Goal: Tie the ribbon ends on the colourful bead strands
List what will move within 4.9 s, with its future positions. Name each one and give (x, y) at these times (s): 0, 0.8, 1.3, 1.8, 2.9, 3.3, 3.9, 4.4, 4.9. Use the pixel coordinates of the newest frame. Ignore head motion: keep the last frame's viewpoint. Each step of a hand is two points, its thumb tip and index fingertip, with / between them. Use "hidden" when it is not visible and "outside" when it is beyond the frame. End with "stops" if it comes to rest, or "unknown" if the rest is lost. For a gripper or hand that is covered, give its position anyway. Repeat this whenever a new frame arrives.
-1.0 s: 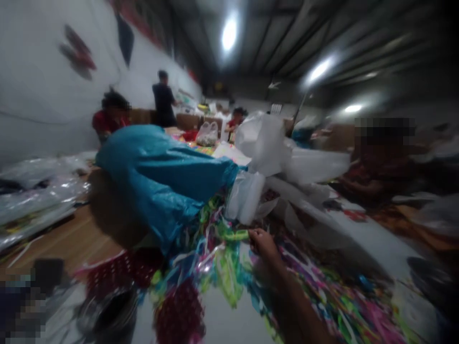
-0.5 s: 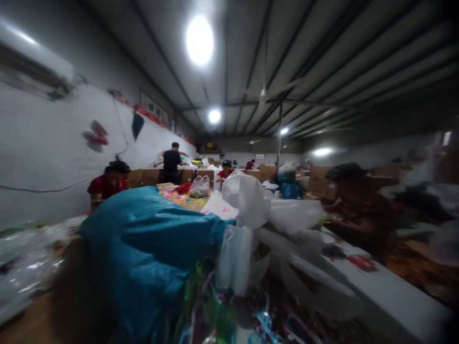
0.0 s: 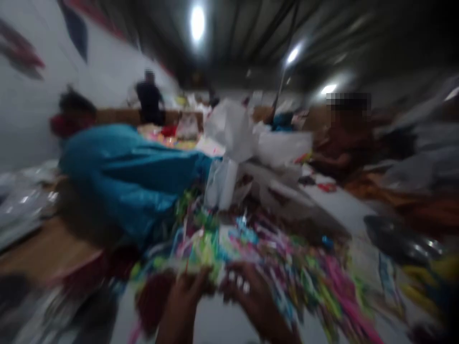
green ribbon bead strand: (197, 271) (183, 290) (181, 288) (238, 249) hidden hidden hidden hidden hidden
pale green ribbon bead strand: hidden hidden hidden hidden (183, 289) (190, 285) (188, 286) (186, 290) (190, 299)
left hand: (214, 268)/(216, 281) (202, 285)/(206, 288) (200, 285)/(204, 293) (205, 284)/(206, 278) (198, 287)/(201, 286) (203, 288)/(204, 286) (202, 286)/(201, 286) (202, 286)/(201, 290) (205, 288)/(203, 297)
right hand: (229, 282)/(224, 274) (214, 307)/(211, 297) (206, 307)/(203, 298) (239, 260)/(237, 255) (220, 298)/(220, 286) (215, 301)/(210, 287) (213, 307)/(213, 298) (214, 304)/(210, 302) (218, 311)/(206, 305)

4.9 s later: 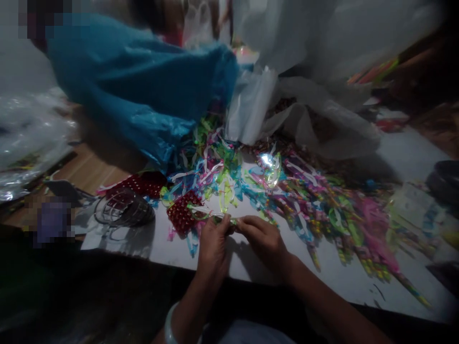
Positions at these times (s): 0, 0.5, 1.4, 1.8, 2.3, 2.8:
pale green ribbon bead strand: (217, 218) (307, 176) hidden hidden hidden hidden
yellow-green ribbon bead strand: hidden hidden (225, 190) (219, 206) stops
left hand: (231, 211)/(229, 218) (228, 205)/(229, 200) (218, 207)/(217, 205) (236, 206)/(239, 211) (233, 204)/(233, 212) (233, 204)/(232, 211)
right hand: (244, 229)/(233, 224) (302, 186)/(303, 174) (234, 183)/(233, 183) (245, 196)/(247, 201) (247, 219)/(239, 209) (246, 218)/(235, 207)

